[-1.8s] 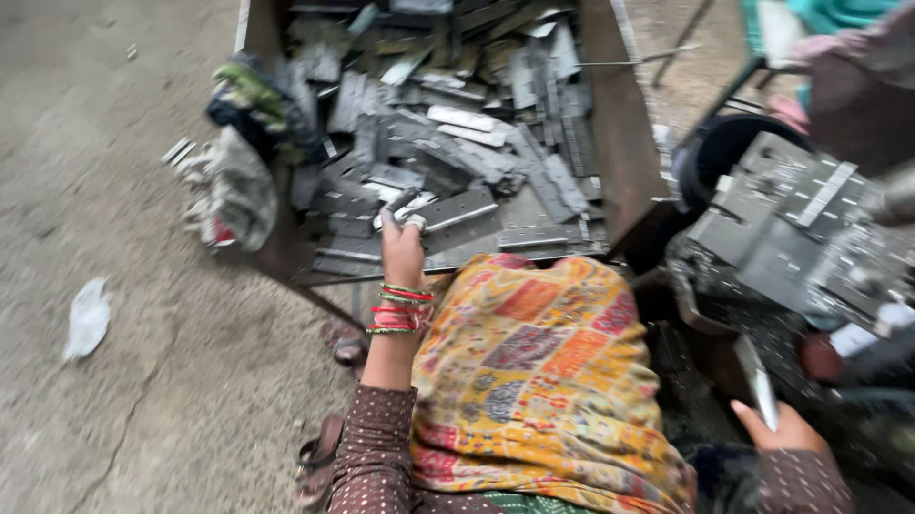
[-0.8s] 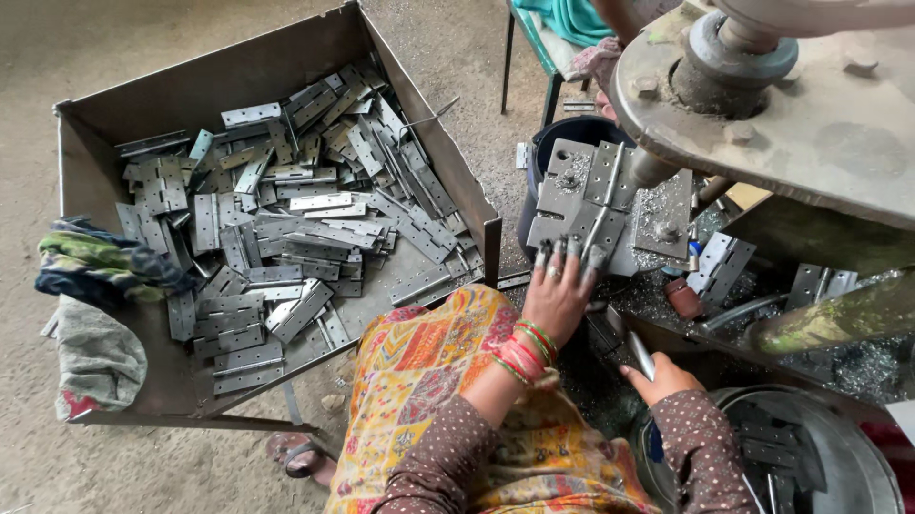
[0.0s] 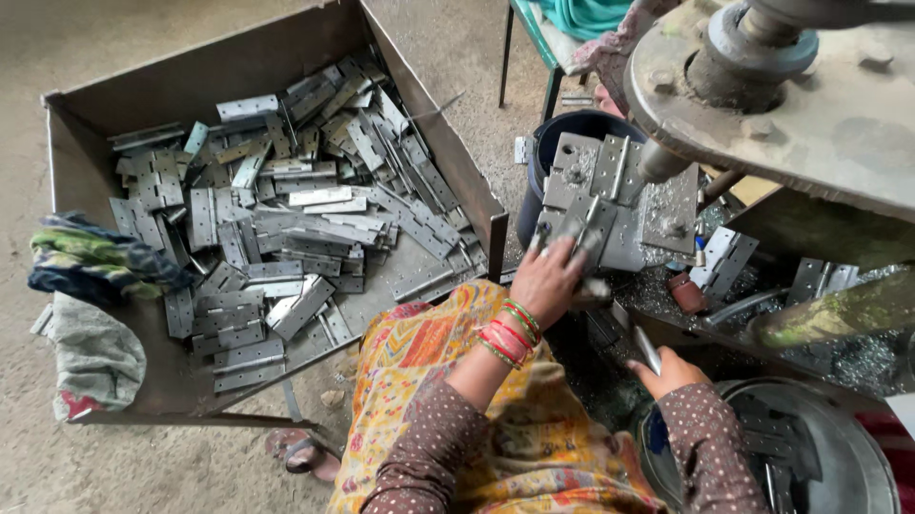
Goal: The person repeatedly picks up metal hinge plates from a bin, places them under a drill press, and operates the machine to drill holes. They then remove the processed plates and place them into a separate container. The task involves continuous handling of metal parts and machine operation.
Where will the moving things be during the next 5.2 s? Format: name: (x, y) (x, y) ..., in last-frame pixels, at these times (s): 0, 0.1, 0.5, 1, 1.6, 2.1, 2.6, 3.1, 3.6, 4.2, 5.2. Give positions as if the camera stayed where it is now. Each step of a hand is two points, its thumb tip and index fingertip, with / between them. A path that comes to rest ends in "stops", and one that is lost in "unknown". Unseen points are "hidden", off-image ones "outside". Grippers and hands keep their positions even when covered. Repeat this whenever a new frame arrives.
steel hinge plate: (619, 171) (619, 171) (619, 171) (623, 143) hidden hidden hidden hidden hidden hidden hidden
steel hinge plate: (588, 228) (589, 231) (609, 224) (610, 212) (609, 203) (612, 187) (615, 176) (616, 178) (638, 271) (593, 222) (611, 228)
metal drill press lever: (642, 343) (642, 347) (640, 343) (620, 352) (620, 354) (623, 345) (631, 347) stops
left hand: (580, 283)/(583, 248) (584, 285)/(577, 248) (609, 273)/(601, 254) (598, 271)/(593, 255) (599, 249)/(595, 240) (605, 240)/(601, 234) (601, 227)/(601, 221) (598, 240)/(598, 240) (621, 283)/(619, 275) (600, 258)/(565, 226) (597, 272)/(596, 260)
right hand: (632, 367)/(659, 369) (632, 369)/(662, 369) (632, 364)/(660, 366) (611, 381)/(634, 375) (611, 378)/(634, 373) (614, 371)/(641, 365) (623, 374)/(645, 376) (627, 368)/(649, 370) (626, 355)/(650, 355) (629, 359)/(652, 351) (626, 367)/(651, 363)

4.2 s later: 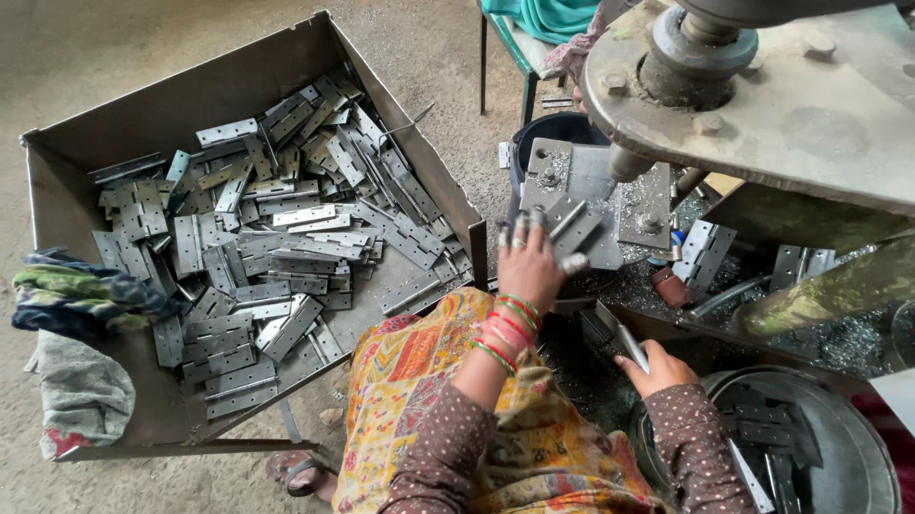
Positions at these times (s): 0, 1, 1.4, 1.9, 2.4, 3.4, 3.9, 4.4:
steel hinge plate: (572, 226) (588, 230) (590, 204) (591, 198) (594, 181) (593, 162) stops
metal drill press lever: (628, 341) (628, 343) (630, 335) (616, 345) (613, 357) (650, 340) (663, 330) (668, 327)
left hand: (583, 260)/(546, 230) (581, 274)/(580, 262) (583, 244)/(584, 236) (587, 249)/(584, 245) (591, 233)/(590, 230) (547, 258)/(543, 236) (283, 341)/(271, 322) (285, 342)/(283, 326)
right hand: (620, 359)/(644, 350) (619, 367)/(645, 361) (621, 359)/(650, 358) (610, 375)/(634, 362) (611, 380)/(632, 376) (636, 365)/(661, 368) (642, 354)/(669, 366) (655, 359)/(678, 361)

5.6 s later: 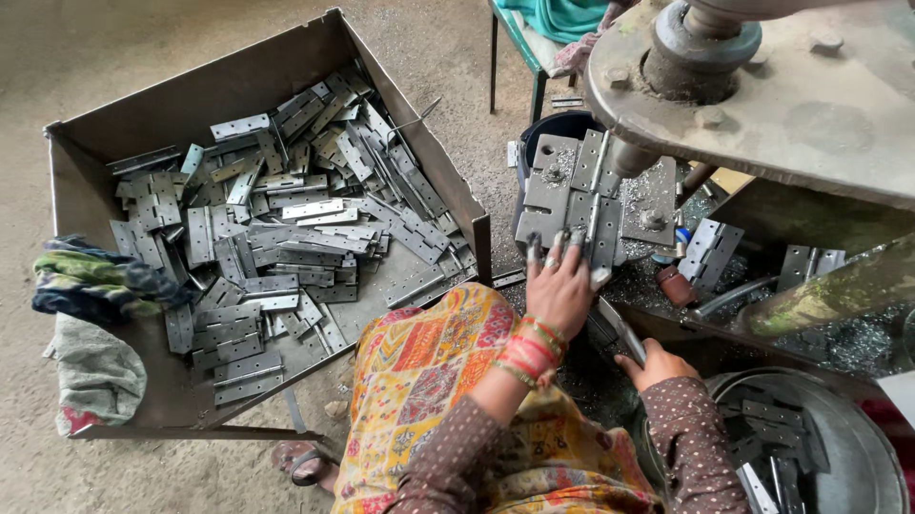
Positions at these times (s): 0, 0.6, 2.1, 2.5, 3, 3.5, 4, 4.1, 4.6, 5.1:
steel hinge plate: (592, 228) (597, 213) (599, 178) (600, 155) (599, 260) (556, 234) (602, 231) (600, 227) (595, 213) (593, 196)
left hand: (583, 277)/(577, 255) (589, 263)/(585, 255) (588, 229)/(587, 227) (584, 211)/(584, 214) (597, 303)/(597, 286) (610, 248)/(610, 232) (608, 270)/(593, 245) (607, 265)/(594, 244) (590, 253)/(584, 239) (596, 231)/(585, 220)
right hand: (618, 358)/(648, 354) (614, 371)/(637, 363) (622, 367)/(647, 365) (608, 371)/(630, 373) (620, 359)/(648, 356) (622, 358)/(646, 355) (624, 362)/(650, 357) (625, 363)/(649, 358) (613, 375)/(638, 367) (614, 369)/(639, 365)

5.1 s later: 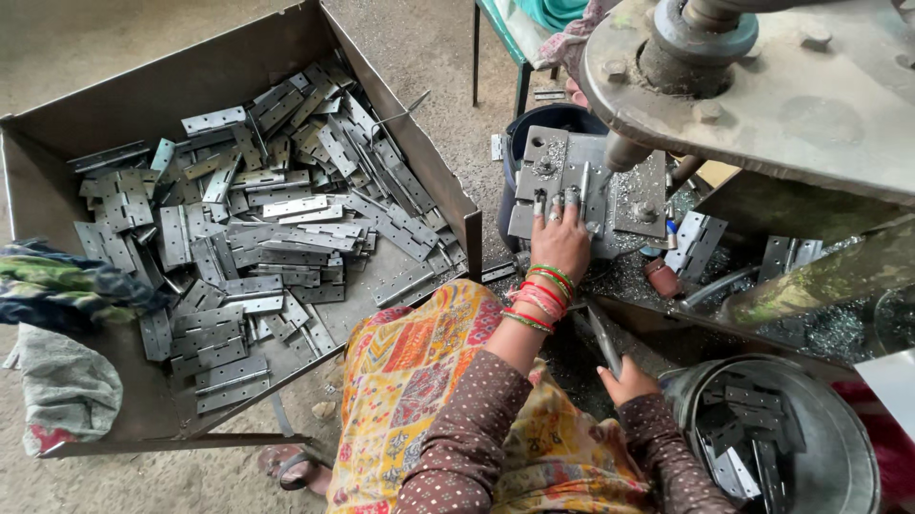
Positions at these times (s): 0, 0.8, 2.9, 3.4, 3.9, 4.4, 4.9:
steel hinge plate: (583, 193) (591, 175) hidden (588, 164) stops
steel hinge plate: (209, 353) (209, 353) (192, 366) (345, 295) (468, 212) (576, 219) (582, 212)
metal drill press lever: (605, 343) (606, 340) (641, 321) (631, 326) (625, 329) (611, 325) (609, 333)
left hand: (585, 228)/(574, 217) (583, 230)/(579, 228) (241, 347)/(229, 325) (373, 286)/(385, 269) (496, 248)/(505, 237) (580, 281)/(590, 256) (575, 257)/(570, 247)
right hand: (601, 364)/(624, 360) (599, 369)/(622, 360) (613, 344)/(638, 346) (625, 352)/(651, 356) (619, 355)/(646, 360) (604, 348)/(629, 347) (603, 356)/(625, 353)

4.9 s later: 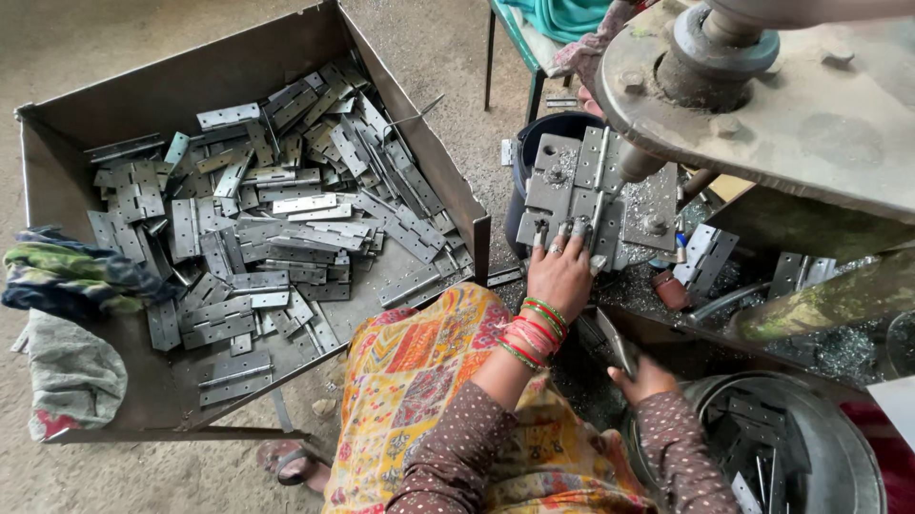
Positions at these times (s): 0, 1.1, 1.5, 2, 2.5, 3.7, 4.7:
steel hinge plate: (595, 223) (588, 203) (588, 206) (594, 186) (593, 173) (587, 216) (589, 229)
left hand: (585, 267)/(580, 257) (582, 248)/(579, 240) (580, 255)/(577, 250) (585, 234)/(583, 225) (579, 222)/(580, 220) (617, 243)/(617, 234) (586, 266)/(579, 253)
right hand: (610, 367)/(632, 365) (614, 367)/(638, 364) (594, 375)/(620, 364) (599, 376)/(624, 370) (607, 369)/(629, 369) (638, 342)/(655, 339) (601, 371)/(623, 363)

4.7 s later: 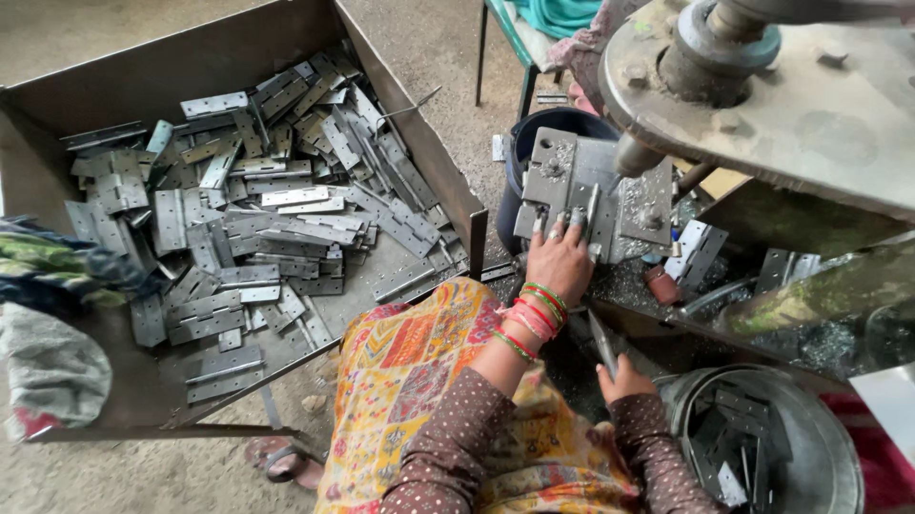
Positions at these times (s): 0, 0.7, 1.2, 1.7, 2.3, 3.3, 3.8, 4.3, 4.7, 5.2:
steel hinge plate: (590, 217) (592, 197) (596, 172) (600, 171) (603, 161) hidden hidden hidden (595, 157) (595, 157)
steel hinge plate: (274, 318) (274, 318) (274, 318) (274, 318) (274, 318) (274, 318) (277, 319) (293, 305) (284, 303) (533, 214)
metal drill press lever: (602, 344) (605, 339) (611, 327) (622, 316) (627, 318) (666, 305) (661, 310) (656, 315) (648, 310) (622, 315)
left hand: (587, 255)/(579, 242) (586, 233)/(581, 229) (594, 220)/(587, 217) (543, 265)/(538, 240) (584, 205)/(580, 209) (351, 284)/(325, 276) (305, 317)/(274, 317) (305, 311)/(302, 313) (291, 316)/(277, 323) (518, 269)/(519, 252)
right hand: (598, 361)/(620, 353) (597, 359)/(616, 357) (604, 353)/(630, 345) (613, 351)/(641, 350) (618, 342)/(649, 343) (670, 315)/(691, 324) unknown

